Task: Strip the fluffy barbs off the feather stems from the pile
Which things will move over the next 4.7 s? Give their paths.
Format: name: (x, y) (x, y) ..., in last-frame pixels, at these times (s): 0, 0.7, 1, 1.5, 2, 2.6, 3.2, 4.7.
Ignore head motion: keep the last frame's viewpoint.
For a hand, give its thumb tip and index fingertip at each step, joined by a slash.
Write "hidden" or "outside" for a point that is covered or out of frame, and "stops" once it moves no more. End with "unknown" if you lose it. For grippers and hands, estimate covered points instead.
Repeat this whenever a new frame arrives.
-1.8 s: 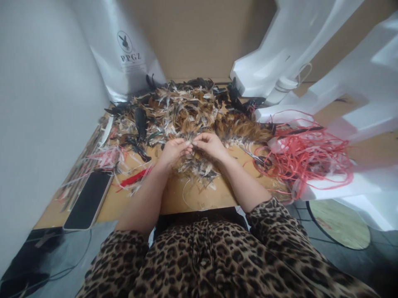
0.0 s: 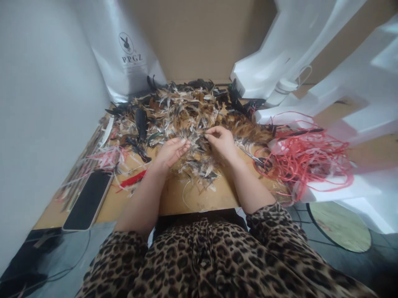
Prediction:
bunch of brown feathers: (187, 132) (190, 133) (190, 133) (188, 132) (187, 131) (185, 131) (179, 129) (179, 129)
small brown feather: (203, 138) (194, 138) hidden hidden hidden hidden hidden hidden
left hand: (186, 141)/(187, 142) (191, 144)/(192, 145) (193, 146)/(193, 147) (189, 143)/(189, 145) (189, 143)/(189, 145) (187, 141)/(188, 142) (182, 139)/(182, 139) (183, 139)/(182, 139)
right hand: (206, 136)/(206, 135) (194, 140)/(197, 143) (194, 141)/(197, 143) (201, 149)/(201, 149) (201, 155)/(200, 156) (203, 136)/(205, 135) (201, 153)/(198, 149) (197, 148)/(195, 148)

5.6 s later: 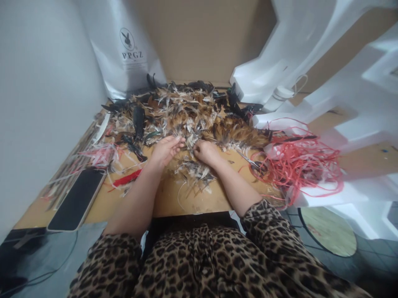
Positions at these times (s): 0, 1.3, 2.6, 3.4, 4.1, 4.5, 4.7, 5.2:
bunch of brown feathers: (177, 129) (186, 131) (185, 136) (176, 130) (178, 130) (184, 133) stops
dark fluffy feather: (194, 148) (193, 138) (191, 144) hidden hidden hidden hidden hidden
grey-brown fluffy feather: hidden hidden hidden (189, 152) (191, 145) (193, 145) (192, 150) (193, 145)
left hand: (181, 139)/(180, 139) (189, 146)/(190, 146) (191, 148)/(189, 150) (180, 139)/(180, 141) (183, 140)/(183, 141) (190, 146)/(188, 148) (190, 147)/(189, 149) (187, 143)/(187, 143)
right hand: (197, 151)/(195, 152) (192, 143)/(192, 142) (191, 142)/(194, 146) (193, 152)/(192, 153) (196, 140)/(197, 140) (197, 147)/(197, 147) (194, 155)/(197, 155) (193, 140)/(195, 141)

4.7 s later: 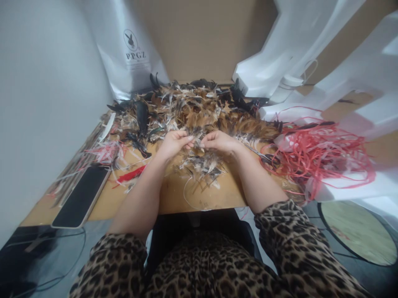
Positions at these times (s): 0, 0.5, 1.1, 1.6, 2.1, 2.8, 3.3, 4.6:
bunch of brown feathers: (190, 124) (187, 124) (190, 125) (190, 123) (185, 112) (177, 119) (182, 120) (181, 120)
grey-brown fluffy feather: (197, 142) (197, 136) (195, 130) (193, 128) hidden hidden hidden hidden
grey-brown fluffy feather: hidden hidden hidden hidden hidden (192, 143) (192, 140) (194, 130)
left hand: (195, 138)/(194, 141) (191, 135)/(192, 135) (195, 138)/(195, 138) (196, 138)/(195, 140) (190, 126)/(189, 129) (180, 132)/(180, 134) (188, 135)/(187, 138) (184, 135)/(185, 135)
right hand: (200, 146)/(202, 147) (198, 130)/(200, 132) (196, 131)/(197, 133) (194, 132)/(196, 135) (199, 132)/(199, 133) (196, 144)/(193, 142) (196, 140)/(196, 141) (204, 125)/(204, 123)

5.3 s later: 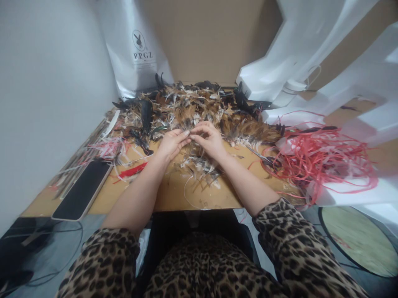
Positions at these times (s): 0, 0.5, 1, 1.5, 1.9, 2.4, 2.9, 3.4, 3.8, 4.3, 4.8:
bunch of brown feathers: (185, 118) (183, 115) (183, 115) (184, 116) (187, 119) (191, 125) (178, 115) (183, 118) (185, 119) (190, 124) (191, 123)
grey-brown fluffy feather: hidden hidden hidden hidden hidden hidden hidden (196, 151) (195, 140) (195, 132) (193, 129)
left hand: (189, 133)/(188, 134) (187, 130)/(187, 130) (189, 131)/(188, 133) (188, 130)/(188, 130) (190, 133)/(189, 135) (195, 141)/(193, 144) (182, 129)/(180, 131) (188, 132)/(188, 135) (188, 133)/(187, 135) (195, 139)/(195, 141) (196, 137)/(194, 142)
right hand: (192, 136)/(192, 133) (199, 130)/(198, 132) (197, 134)/(198, 135) (193, 136)/(193, 135) (198, 136)/(198, 137) (198, 138)/(198, 139) (205, 133)/(205, 135) (195, 154)/(201, 153) (200, 138)/(201, 141) (196, 132)/(200, 134) (195, 133)/(198, 135)

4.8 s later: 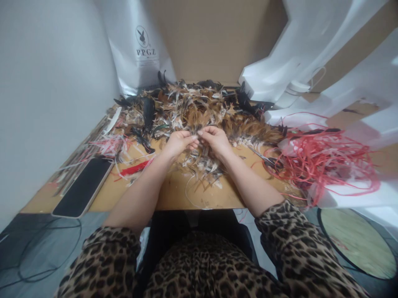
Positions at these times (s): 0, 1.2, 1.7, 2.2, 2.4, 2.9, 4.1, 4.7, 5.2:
small brown feather: hidden (209, 146) (206, 135) (202, 131) (197, 132) (198, 130) hidden hidden hidden
small brown feather: hidden hidden hidden hidden hidden hidden (204, 143) (201, 134) (197, 135)
right hand: (199, 132)/(201, 134) (209, 147)/(215, 149) (209, 132)/(210, 136) (206, 126)/(206, 132) (201, 133)/(200, 132) (201, 133)/(204, 136) (207, 142)/(208, 145) (203, 129)/(203, 133) (202, 133)/(201, 134)

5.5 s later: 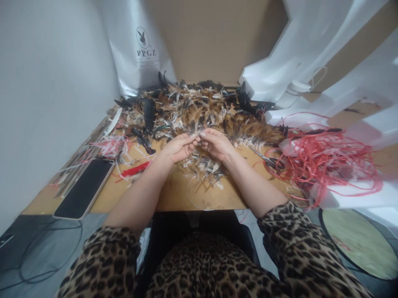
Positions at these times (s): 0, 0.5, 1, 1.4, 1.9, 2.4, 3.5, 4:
bunch of brown feathers: (192, 121) (195, 123) (190, 119) (189, 120) (192, 122) (189, 118) (195, 122) (181, 116)
brown and white feather: hidden hidden (202, 145) (201, 139) (201, 135) (202, 130) (199, 129) hidden
left hand: (196, 138)/(197, 136) (199, 139)/(199, 141) (194, 133)/(194, 137) (193, 134)/(193, 135) (194, 137)/(196, 137) (193, 134)/(195, 133) (201, 139)/(200, 141) (188, 128)/(187, 132)
right hand: (202, 134)/(203, 136) (200, 134)/(203, 136) (205, 145)/(205, 145) (208, 140)/(206, 141) (207, 136)/(202, 136) (210, 129)/(210, 125) (200, 134)/(204, 137) (197, 146)/(198, 146)

